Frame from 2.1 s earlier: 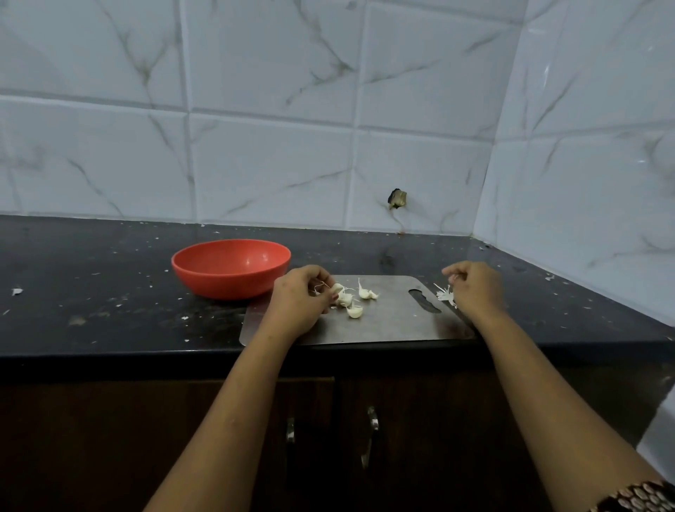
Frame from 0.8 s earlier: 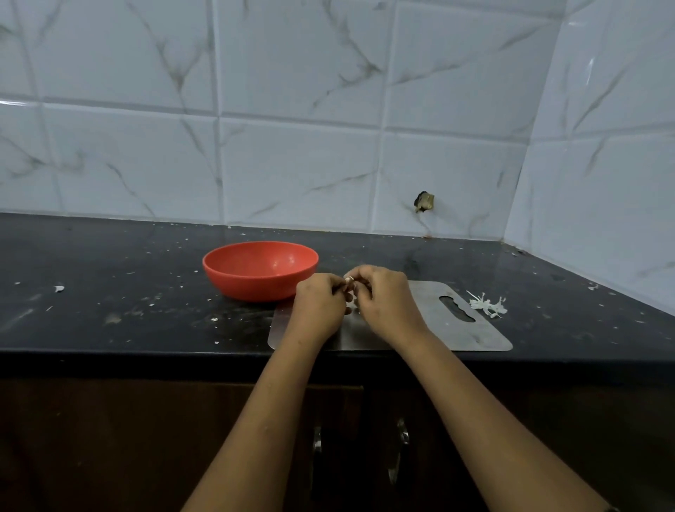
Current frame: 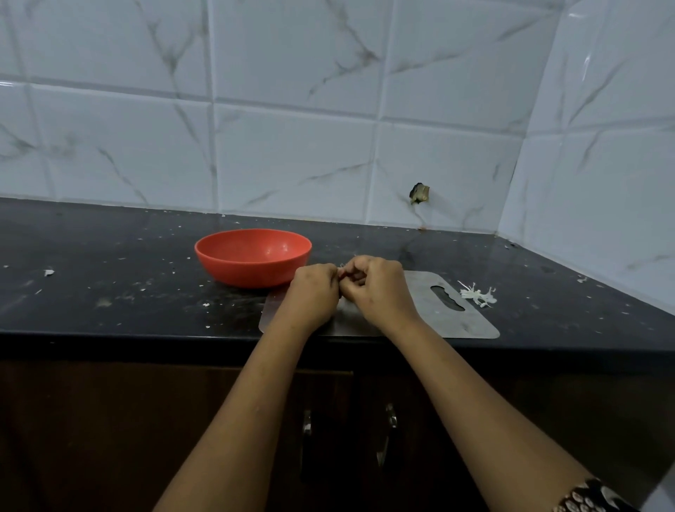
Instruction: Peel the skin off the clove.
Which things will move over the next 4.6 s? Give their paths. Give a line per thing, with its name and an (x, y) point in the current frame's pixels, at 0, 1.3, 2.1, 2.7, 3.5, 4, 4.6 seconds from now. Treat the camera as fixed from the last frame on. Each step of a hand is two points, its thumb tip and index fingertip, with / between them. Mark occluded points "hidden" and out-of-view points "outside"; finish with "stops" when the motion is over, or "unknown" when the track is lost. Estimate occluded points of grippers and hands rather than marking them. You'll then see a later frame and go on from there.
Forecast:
small cluster of garlic cloves: (341, 270) (331, 287) hidden hidden hidden hidden hidden
garlic clove with thin stem: hidden hidden hidden (310, 289) (331, 268) (320, 282) (328, 283)
left hand: (333, 272)/(337, 287) (317, 289)/(336, 282) (302, 296)/(313, 276) (315, 295)/(306, 271) (334, 277)/(331, 270) (303, 286)/(314, 271) (307, 271)/(312, 268)
right hand: (342, 279)/(338, 278) (358, 280)/(348, 277) (332, 287)/(321, 282) (320, 284)/(311, 273) (340, 270)/(334, 268) (360, 270)/(341, 258) (355, 278)/(355, 276)

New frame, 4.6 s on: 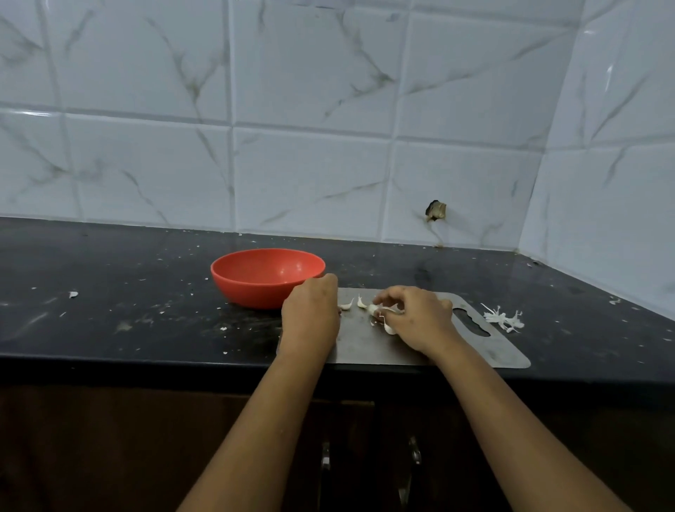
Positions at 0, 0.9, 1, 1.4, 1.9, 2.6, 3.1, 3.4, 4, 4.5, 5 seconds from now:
white garlic piece: (374, 310) (361, 307) (359, 309) (360, 291) (364, 290) (365, 289) (369, 290) (368, 294) (365, 298) (359, 309) (359, 309)
left hand: (325, 294)/(329, 290) (357, 310)/(356, 300) (353, 311)/(353, 299) (359, 297)/(362, 289) (361, 294)/(368, 288) (357, 292)/(362, 288) (360, 292)/(366, 293) (365, 295)/(369, 293) (351, 296)/(353, 297) (334, 301)/(333, 297) (335, 299)/(333, 299)
right hand: (373, 301)/(373, 298) (360, 300)/(356, 292) (363, 298)/(355, 299) (359, 290)/(358, 281) (369, 293)/(364, 282) (369, 289)/(361, 284) (369, 291)/(365, 286) (370, 297)/(368, 293) (360, 300)/(360, 285) (371, 303)/(358, 285) (378, 329)/(373, 323)

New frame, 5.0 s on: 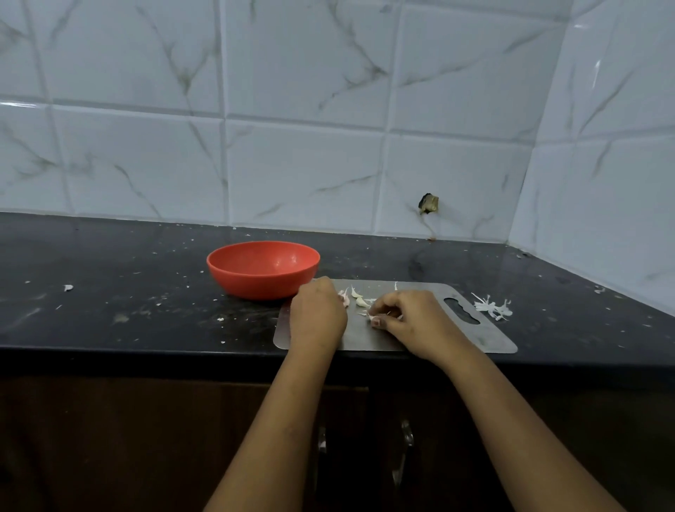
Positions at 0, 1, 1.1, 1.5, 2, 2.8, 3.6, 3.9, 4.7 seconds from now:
white garlic piece: (374, 320) (366, 299) (365, 299) (360, 302) (356, 297) hidden hidden hidden hidden
garlic cluster with root base: hidden hidden hidden hidden hidden (389, 295) (377, 284) (374, 285) (363, 294)
left hand: (330, 290)/(328, 290) (366, 300)/(363, 297) (364, 301)/(359, 300) (360, 306)/(356, 304) (335, 295)/(344, 287) (352, 291)/(360, 285) (373, 290)/(379, 286) (370, 291)/(373, 289) (366, 295)/(357, 298)
right hand: (372, 318)/(367, 312) (363, 300)/(358, 289) (365, 301)/(355, 288) (369, 301)/(364, 294) (386, 290)/(369, 287) (392, 295)/(386, 300) (373, 290)/(367, 291) (379, 293)/(368, 296) (381, 295)/(381, 305)

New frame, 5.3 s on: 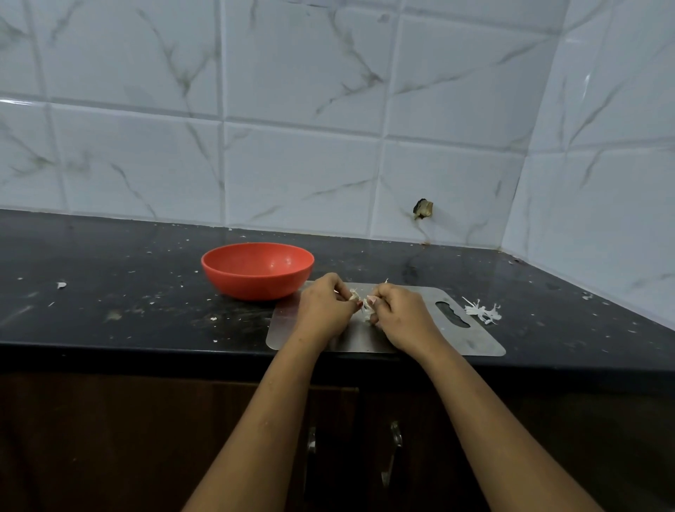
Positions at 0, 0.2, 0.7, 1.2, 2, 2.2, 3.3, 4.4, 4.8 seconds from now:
garlic cluster with root base: (356, 298) (357, 296) (358, 297) (350, 299) (349, 283) (357, 287) (359, 286) (337, 283) (354, 292)
left hand: (361, 300)/(348, 299) (362, 303)/(354, 290) (368, 311)/(365, 294) (357, 305)/(361, 292) (350, 288)/(358, 282) (346, 289)/(358, 287) (356, 291)/(357, 283) (340, 288)/(340, 281) (346, 290)/(355, 283)
right hand: (371, 294)/(370, 308) (368, 292)/(369, 307) (369, 290)/(363, 300) (372, 292)/(375, 299) (346, 300)/(349, 274) (348, 298)/(352, 267) (355, 289)/(354, 279) (350, 297)/(353, 296) (349, 288)/(348, 286)

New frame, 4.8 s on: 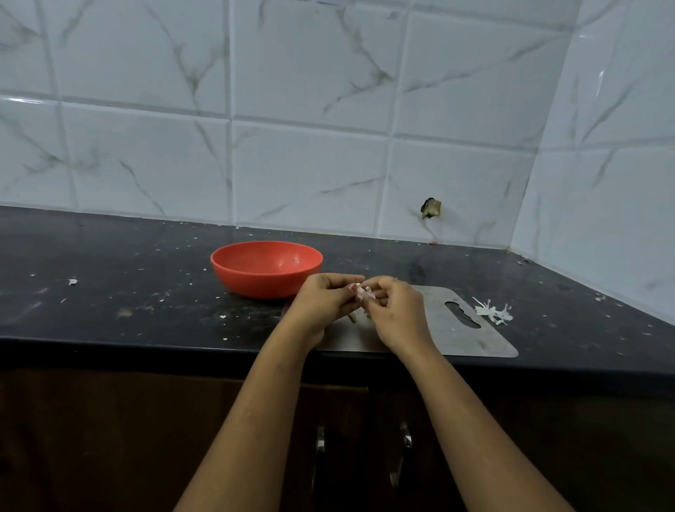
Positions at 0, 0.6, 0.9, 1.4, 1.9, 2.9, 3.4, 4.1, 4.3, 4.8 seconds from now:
garlic cluster with root base: (364, 291) (366, 294) (355, 292) (332, 282) hidden hidden hidden hidden hidden hidden
left hand: (355, 289)/(364, 282) (361, 290)/(362, 291) (360, 294)/(355, 291) (336, 279)/(343, 279) (341, 267)/(349, 272) (366, 301)/(373, 284) (383, 315)/(376, 296) (350, 290)/(354, 254) (348, 274)/(351, 257) (374, 292)/(373, 293)
right hand: (358, 287)/(358, 285) (364, 290)/(358, 294) (361, 300)/(358, 297) (365, 303)/(354, 297) (387, 297)/(356, 287) (512, 305)/(482, 290) (412, 301)/(396, 300) (392, 293)/(384, 295) (380, 286)/(373, 282) (369, 293)/(387, 284)

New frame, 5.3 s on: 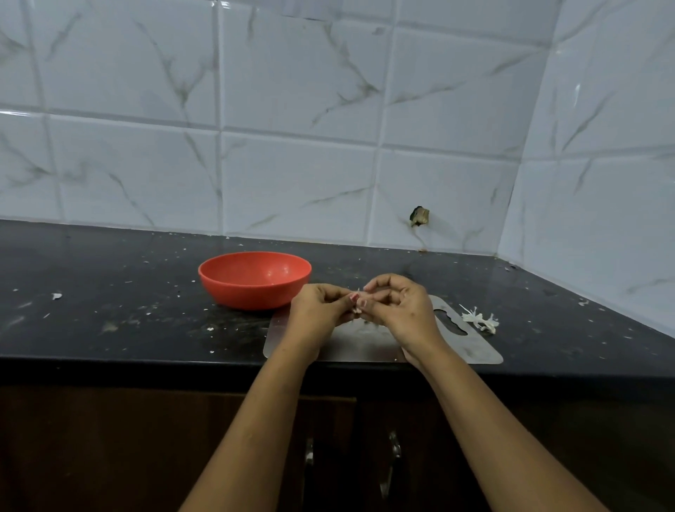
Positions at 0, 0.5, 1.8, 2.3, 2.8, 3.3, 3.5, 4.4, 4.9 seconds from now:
slender garlic clove: (358, 299) (357, 304) (381, 311) hidden hidden hidden hidden hidden hidden
unpeeled garlic clove: hidden hidden hidden hidden hidden hidden (342, 313) (337, 300) (334, 300)
left hand: (357, 298)/(363, 298) (352, 305)/(353, 307) (340, 320)/(323, 297) (345, 316)/(333, 291) (370, 336)/(326, 307) (336, 318)/(337, 300) (298, 328)/(313, 313) (338, 299)/(344, 299) (326, 302)/(327, 308)
right hand: (356, 299)/(362, 292) (355, 303)/(376, 300) (395, 309)/(377, 298) (374, 311)/(366, 311) (374, 308)/(359, 311) (372, 300)/(364, 295) (349, 308)/(342, 303) (338, 299)/(334, 297) (334, 301)/(330, 310)

